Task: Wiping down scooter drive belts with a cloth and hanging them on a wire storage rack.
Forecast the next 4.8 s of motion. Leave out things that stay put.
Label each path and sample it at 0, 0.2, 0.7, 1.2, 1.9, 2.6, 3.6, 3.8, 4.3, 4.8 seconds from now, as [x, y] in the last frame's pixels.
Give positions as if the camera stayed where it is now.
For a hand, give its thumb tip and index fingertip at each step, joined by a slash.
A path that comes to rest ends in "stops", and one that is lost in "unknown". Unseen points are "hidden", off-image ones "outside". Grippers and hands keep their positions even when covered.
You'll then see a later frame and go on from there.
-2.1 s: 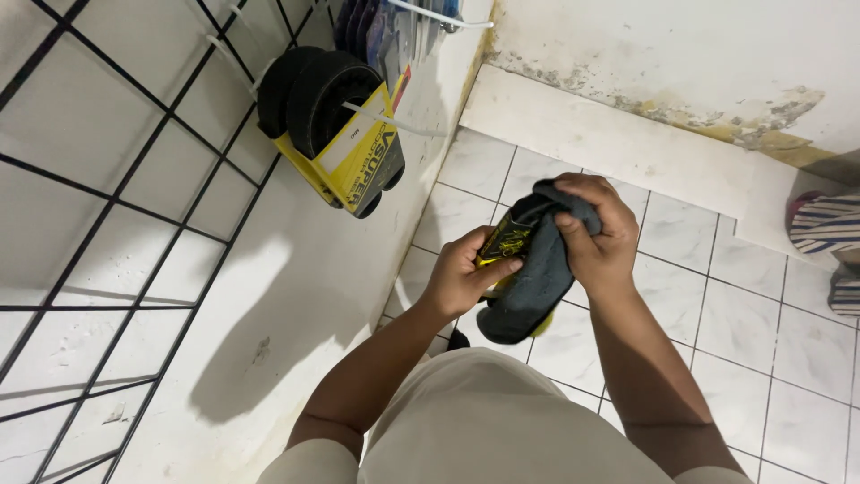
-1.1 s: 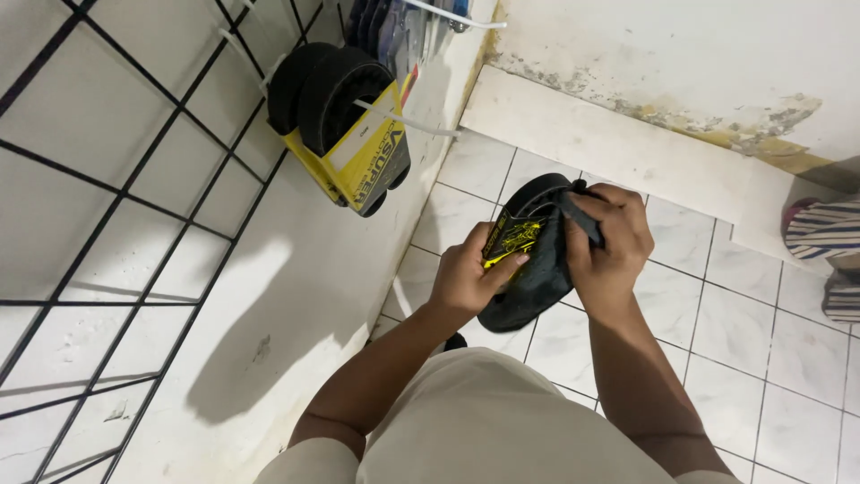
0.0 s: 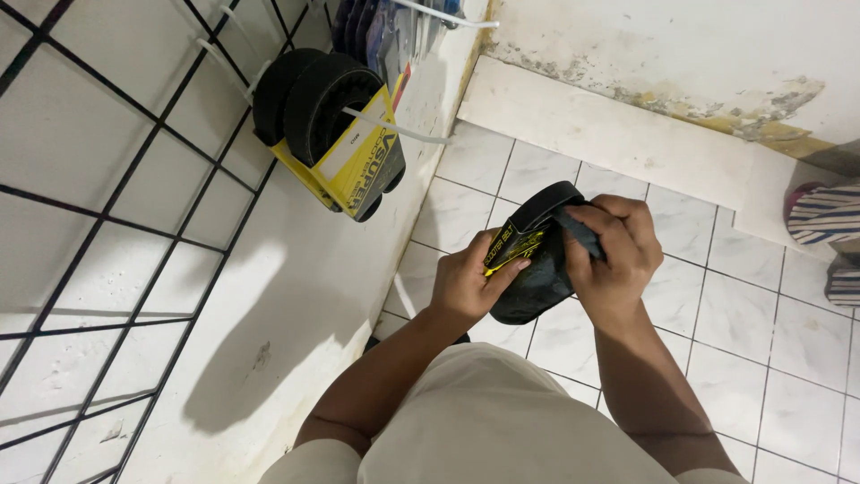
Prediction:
scooter belt in yellow and black sleeve: [519, 243] [519, 244] [510, 239] [517, 243] [515, 221] [523, 200] [528, 214] [529, 215] [521, 222] [522, 220]
grey and yellow cloth: [547, 273] [541, 277] [529, 286] [551, 268] [543, 265] [556, 239] [567, 253] [567, 250] [544, 265] [595, 255]
left hand: [522, 262]/[508, 237] [523, 264]/[510, 237] [521, 261]/[505, 232] [521, 262]/[507, 235] [522, 242]/[504, 211] [526, 215]/[508, 189] [534, 235]/[517, 214] [538, 238]/[521, 216] [530, 238]/[516, 210] [515, 240]/[504, 223]
right hand: [573, 213]/[569, 213] [558, 225]/[555, 222] [538, 248]/[528, 236] [561, 216]/[569, 212] [538, 218]/[540, 202] [577, 174]/[578, 164] [586, 181]/[594, 177] [584, 172]/[592, 171] [547, 212]/[539, 204] [629, 195]/[642, 181]

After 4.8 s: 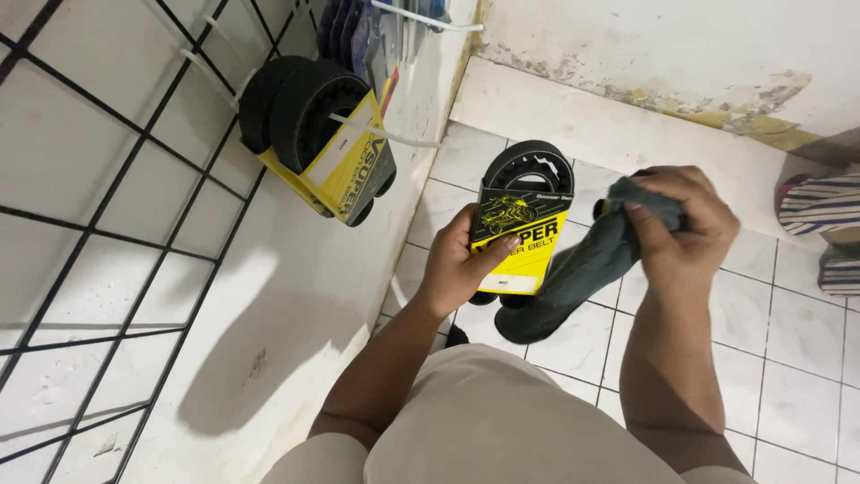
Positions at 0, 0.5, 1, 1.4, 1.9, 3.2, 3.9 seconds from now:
scooter belt in yellow and black sleeve: [520, 223] [524, 228] [514, 226] [520, 231] [514, 226] [528, 247] [517, 208]
grey and yellow cloth: [594, 258] [578, 240] [566, 275] [580, 257] [568, 260] [580, 248] [545, 284]
left hand: [513, 244]/[502, 227] [524, 251]/[512, 219] [515, 245]/[505, 217] [517, 252]/[507, 223] [516, 246]/[504, 216] [523, 267]/[522, 234] [505, 216]/[503, 196]
right hand: [626, 198]/[639, 183] [575, 208]/[588, 184] [552, 203]/[558, 195] [589, 203]/[596, 183] [564, 213]/[573, 192] [580, 221]/[567, 198] [563, 227]/[561, 200]

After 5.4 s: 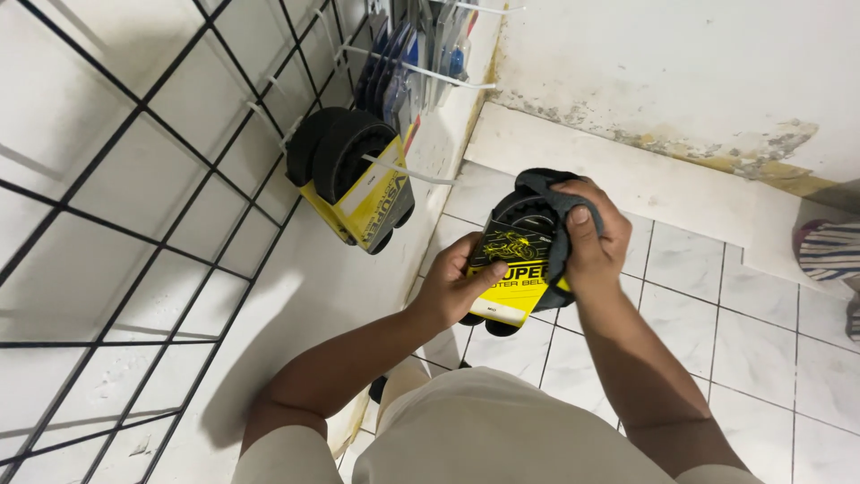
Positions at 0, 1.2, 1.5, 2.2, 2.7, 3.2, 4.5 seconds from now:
scooter belt in yellow and black sleeve: [513, 262] [507, 247] [505, 229] [500, 221] [506, 223] [512, 219] [500, 213]
grey and yellow cloth: [558, 226] [535, 285] [522, 285] [507, 267] [540, 260] [536, 256] [521, 269]
left hand: [504, 269]/[507, 251] [504, 259]/[501, 239] [491, 242]/[494, 223] [482, 230]/[488, 211] [488, 236]/[499, 212] [469, 226]/[517, 225] [458, 205]/[496, 216]
right hand: [574, 211]/[552, 191] [544, 246]/[566, 200] [511, 286]/[534, 240] [487, 298]/[493, 250] [492, 282]/[496, 232] [489, 275]/[491, 225] [487, 306]/[471, 278]

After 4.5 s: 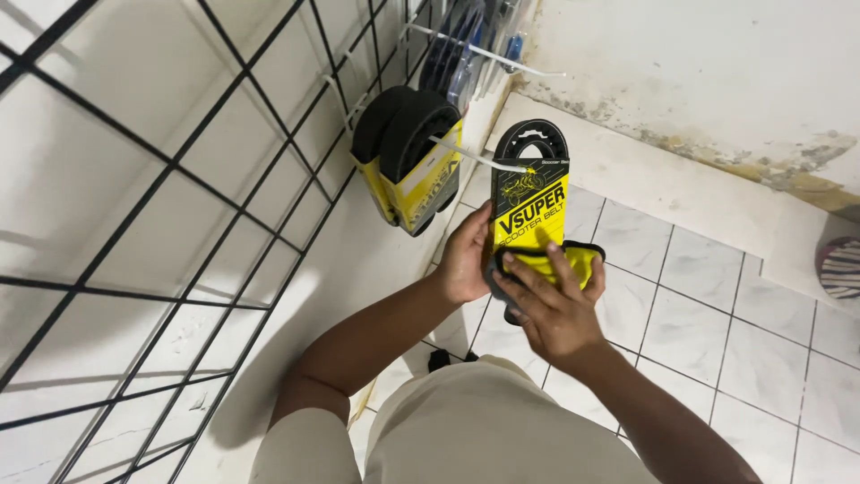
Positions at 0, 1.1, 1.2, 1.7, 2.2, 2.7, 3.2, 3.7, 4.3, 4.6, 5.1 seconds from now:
scooter belt in yellow and black sleeve: [529, 211] [528, 199] [532, 203] [520, 203] [516, 198] [530, 212] [527, 213] [541, 217] [542, 224] [546, 220] [526, 200]
grey and yellow cloth: [547, 272] [530, 269] [532, 267] [529, 276] [532, 281] [537, 271] [537, 247] [536, 256] [534, 266] [535, 251] [512, 260]
left hand: [486, 199]/[524, 214] [480, 195]/[519, 199] [480, 198]/[520, 203] [469, 197]/[503, 201] [462, 188]/[507, 191] [480, 205]/[518, 213] [484, 209]/[520, 215] [493, 223]/[529, 234] [502, 222]/[527, 241] [496, 214]/[527, 229] [473, 204]/[513, 208]
right hand: [507, 306]/[494, 276] [526, 287]/[519, 251] [533, 276]/[527, 240] [528, 298]/[521, 260] [533, 304]/[524, 269] [547, 262]/[546, 218] [532, 253]/[529, 208] [522, 245]/[517, 199] [510, 255]/[507, 207] [509, 258]/[505, 212] [489, 290]/[480, 251]

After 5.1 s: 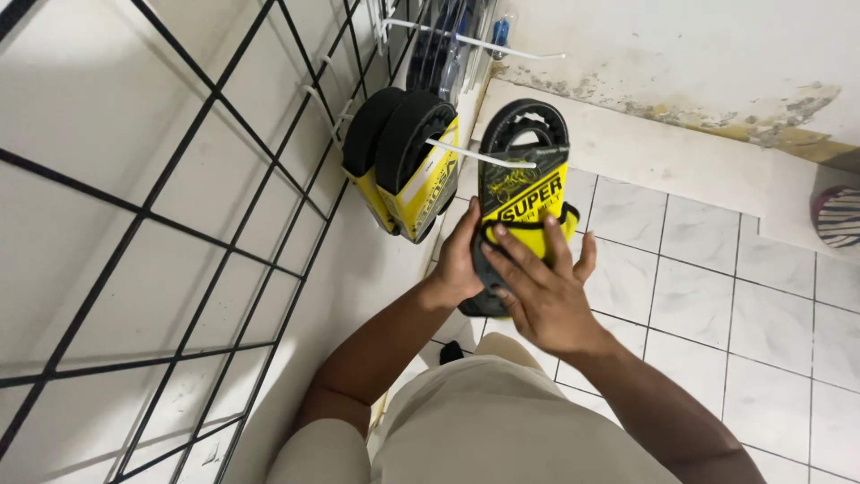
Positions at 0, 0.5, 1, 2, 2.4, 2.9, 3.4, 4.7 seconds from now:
scooter belt in yellow and black sleeve: [523, 192] [534, 200] [519, 212] [517, 193] [520, 197] [529, 196] [525, 192] [533, 178]
grey and yellow cloth: [515, 255] [515, 281] [530, 285] [528, 280] [514, 281] [523, 268] [526, 287] [557, 266]
left hand: [468, 201]/[510, 202] [480, 210]/[518, 211] [478, 216]/[516, 209] [466, 193]/[506, 191] [470, 192]/[512, 197] [477, 192]/[521, 201] [476, 193]/[521, 194] [536, 190]/[487, 162]
right hand: [494, 288]/[481, 250] [512, 274]/[508, 225] [532, 238]/[530, 184] [523, 307]/[514, 269] [503, 301]/[491, 263] [499, 307]/[482, 276] [548, 279]/[552, 231] [557, 270]/[561, 250]

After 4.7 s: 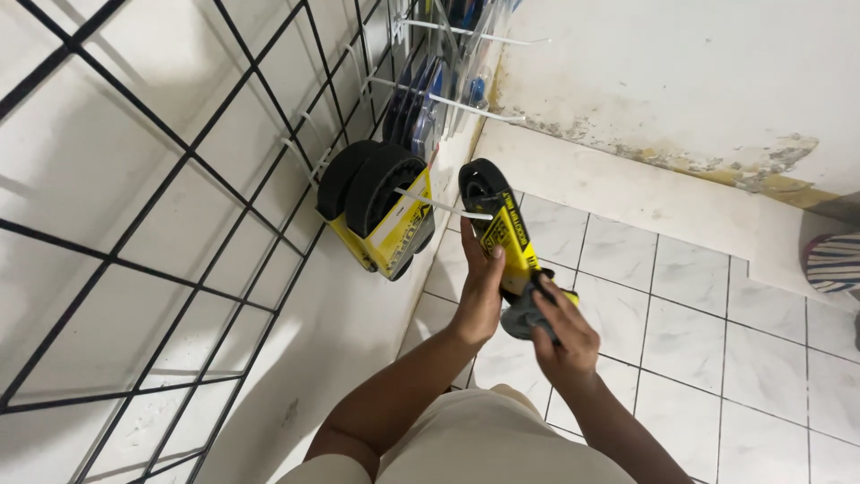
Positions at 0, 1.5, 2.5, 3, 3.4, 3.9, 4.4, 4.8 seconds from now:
scooter belt in yellow and black sleeve: [501, 230] [515, 236] [540, 249] [507, 234] [527, 251] [503, 246] [509, 260] [508, 257]
grey and yellow cloth: [531, 312] [503, 350] [508, 360] [517, 322] [509, 346] [497, 334] [514, 342] [512, 335]
left hand: [502, 243]/[460, 213] [487, 246]/[490, 212] [508, 282]/[521, 257] [458, 246]/[503, 232] [488, 272]/[526, 256] [455, 257]/[496, 247] [469, 276]/[503, 258] [458, 276]/[494, 260]
right hand: [531, 316]/[534, 297] [517, 357]/[514, 311] [500, 337]/[519, 258] [496, 358]/[491, 322] [510, 335]/[526, 270] [485, 363]/[495, 307] [514, 328]/[534, 260] [508, 342]/[529, 274]

